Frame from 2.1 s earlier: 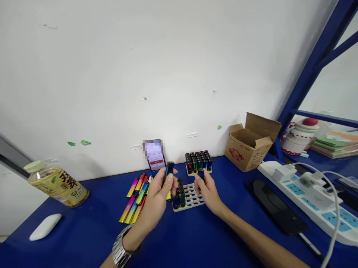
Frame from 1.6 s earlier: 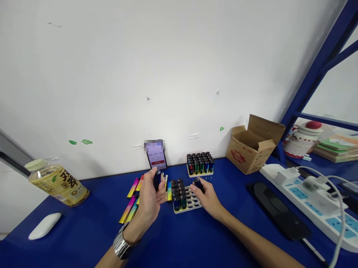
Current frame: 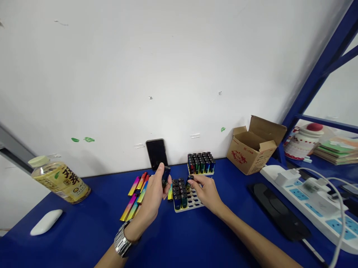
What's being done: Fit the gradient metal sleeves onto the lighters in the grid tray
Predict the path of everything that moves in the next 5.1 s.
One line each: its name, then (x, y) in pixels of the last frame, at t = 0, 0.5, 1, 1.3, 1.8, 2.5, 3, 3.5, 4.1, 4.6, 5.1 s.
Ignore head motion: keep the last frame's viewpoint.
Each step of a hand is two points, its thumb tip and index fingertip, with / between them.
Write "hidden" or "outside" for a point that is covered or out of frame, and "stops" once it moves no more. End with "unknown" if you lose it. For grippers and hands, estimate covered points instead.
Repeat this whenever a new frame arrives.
blue-yellow gradient lighter: (166, 176) (174, 173) (194, 175) (191, 183) (188, 184) hidden hidden hidden hidden hidden hidden
blue-yellow gradient lighter: (170, 193) (170, 193) (170, 193) (170, 193) (171, 192) (165, 182) (193, 182) (172, 175) (172, 178) stops
silver-yellow gradient lighter: hidden hidden hidden (165, 183) (167, 178) (162, 177) (198, 178) (199, 181) (201, 183) (204, 189) (205, 186)
left hand: (164, 164)/(170, 184) (172, 168)/(177, 180) (173, 171)/(173, 172) (154, 153)/(152, 157) (169, 178)/(166, 180) (167, 184)/(163, 192) (195, 188)/(196, 192) (180, 167)/(171, 184) (178, 177)/(170, 188) (185, 173)/(169, 186) (184, 174)/(169, 186)
right hand: (190, 179)/(190, 188) (192, 177)/(187, 172) (199, 174)/(195, 175) (193, 183)/(191, 186) (192, 185)/(190, 189) (192, 184)/(191, 186) (198, 179)/(186, 172) unknown

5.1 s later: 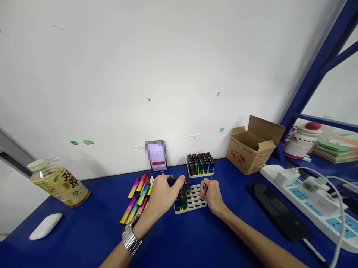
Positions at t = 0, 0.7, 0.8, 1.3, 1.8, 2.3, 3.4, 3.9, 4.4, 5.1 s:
white grid tray: (190, 199) (190, 199) (190, 199) (190, 199) (190, 199) (197, 202) (183, 196) (183, 195) (183, 195) (184, 192)
blue-yellow gradient lighter: (172, 180) (177, 173) (178, 174) (184, 188) hidden hidden hidden hidden hidden hidden
silver-yellow gradient lighter: (205, 187) (194, 185) (194, 187) hidden hidden hidden hidden hidden hidden hidden
silver-yellow gradient lighter: (161, 182) (161, 182) (161, 182) (161, 182) (161, 182) (161, 182) (161, 182) (158, 174) (155, 166) (206, 176)
blue-yellow gradient lighter: (143, 194) (143, 194) (143, 194) (143, 194) (143, 194) (143, 194) hidden hidden (150, 190) hidden
left hand: (183, 175)/(169, 187) (182, 172)/(183, 170) (183, 174)/(184, 169) (192, 188)/(190, 187) (191, 191)/(192, 196) (197, 192)/(195, 198) (160, 183)/(151, 185) (156, 187)/(161, 185) (158, 167)/(157, 177) (186, 200)/(191, 196)
right hand: (202, 178)/(206, 194) (192, 186)/(190, 189) (193, 187)/(191, 192) (197, 189)/(193, 194) (201, 189)/(194, 193) (201, 193)/(194, 195) (188, 203)/(183, 192) (187, 204)/(183, 192) (189, 197)/(184, 187) (202, 172)/(200, 177)

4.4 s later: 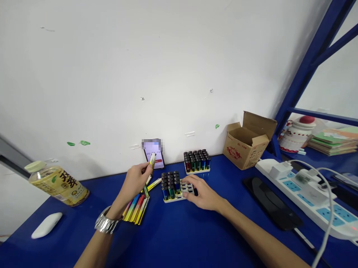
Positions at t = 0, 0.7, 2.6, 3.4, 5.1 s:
silver-yellow gradient lighter: (151, 164) (201, 173) (199, 181) (201, 179) (182, 177)
blue-yellow gradient lighter: (147, 188) hidden (168, 179) (173, 173) hidden
left hand: (154, 165)/(154, 175) (181, 196)/(186, 192) (167, 169)/(168, 188) (181, 171)/(183, 170) (145, 196)/(141, 196)
right hand: (185, 194)/(180, 184) (197, 169)/(196, 173) (198, 170)/(197, 189) (202, 168)/(198, 185) (182, 174)/(178, 170)

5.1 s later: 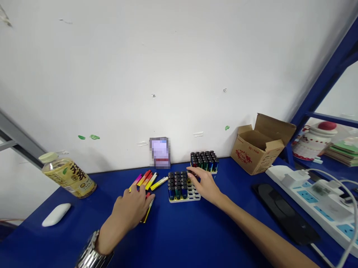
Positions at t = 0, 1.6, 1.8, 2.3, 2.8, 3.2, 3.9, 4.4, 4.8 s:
red-gold gradient lighter: hidden (202, 176) (201, 177) (206, 182) (206, 180) (206, 181) (194, 177) (195, 180) (195, 177)
silver-gold gradient lighter: (148, 209) (178, 171) (179, 175) (180, 176) (176, 175) (175, 174) (183, 165) (187, 176) hidden
left hand: (151, 193)/(146, 193) (186, 165)/(179, 185) (186, 173)/(176, 188) (188, 172)/(177, 188) (185, 168)/(173, 184) (185, 167)/(175, 184) (184, 166)/(185, 167) (190, 175)/(193, 170) (192, 182)/(195, 182)
right hand: (189, 174)/(184, 169) (196, 178)/(200, 182) (194, 179)/(199, 184) (203, 172)/(205, 189) (206, 171)/(206, 186) (204, 173)/(205, 187) (197, 176)/(193, 176) (195, 179)/(189, 179) (199, 175)/(193, 174)

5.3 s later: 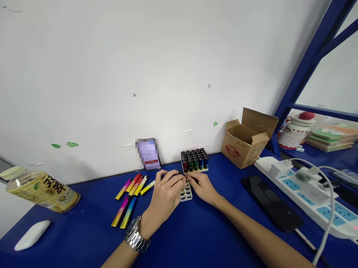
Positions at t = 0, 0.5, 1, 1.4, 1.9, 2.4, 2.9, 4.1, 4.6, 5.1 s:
silver-yellow gradient lighter: (147, 188) (147, 188) (147, 188) (151, 185) (145, 196) (140, 207) (170, 185) (162, 179) (161, 179) (169, 172)
blue-yellow gradient lighter: (128, 213) (128, 213) (128, 213) hidden hidden hidden (179, 176) (194, 174) (199, 178) (198, 176)
left hand: (182, 181)/(185, 185) (175, 181)/(183, 186) (177, 185)/(185, 185) (147, 177)/(148, 178) (138, 196)/(135, 201) (133, 212)/(133, 216) (179, 183)/(170, 194) (172, 174)/(159, 190) (173, 170)/(158, 188) (175, 172)/(178, 169)
right hand: (188, 177)/(181, 179) (188, 178)/(182, 182) (188, 178)/(182, 181) (188, 178)/(183, 182) (188, 179)/(182, 183) (188, 179)/(183, 183) (187, 195)/(180, 190) (190, 176)/(189, 180) (198, 169)/(201, 183) (200, 166)/(194, 183)

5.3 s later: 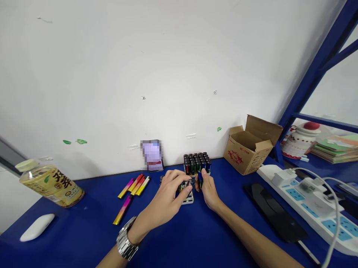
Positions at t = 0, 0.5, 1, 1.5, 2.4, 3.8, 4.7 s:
blue-yellow gradient lighter: (200, 179) (199, 178) (198, 178) (193, 185) (189, 188) hidden hidden
magenta-gold gradient lighter: (122, 210) (122, 210) (122, 210) (122, 210) (129, 205) (200, 179) (191, 178)
magenta-gold gradient lighter: (126, 188) (126, 188) (126, 188) (126, 188) (126, 188) (119, 190) (162, 192)
left hand: (189, 185)/(193, 183) (186, 188)/(191, 187) (181, 186)/(185, 193) (180, 188)/(186, 192) (129, 209)/(126, 214) (119, 191)/(119, 191) (162, 198)/(163, 189)
right hand: (203, 168)/(195, 183) (203, 168)/(194, 178) (198, 174)/(194, 181) (194, 183)/(191, 185) (187, 195)/(192, 202) (200, 167)/(195, 180) (192, 173)/(189, 179)

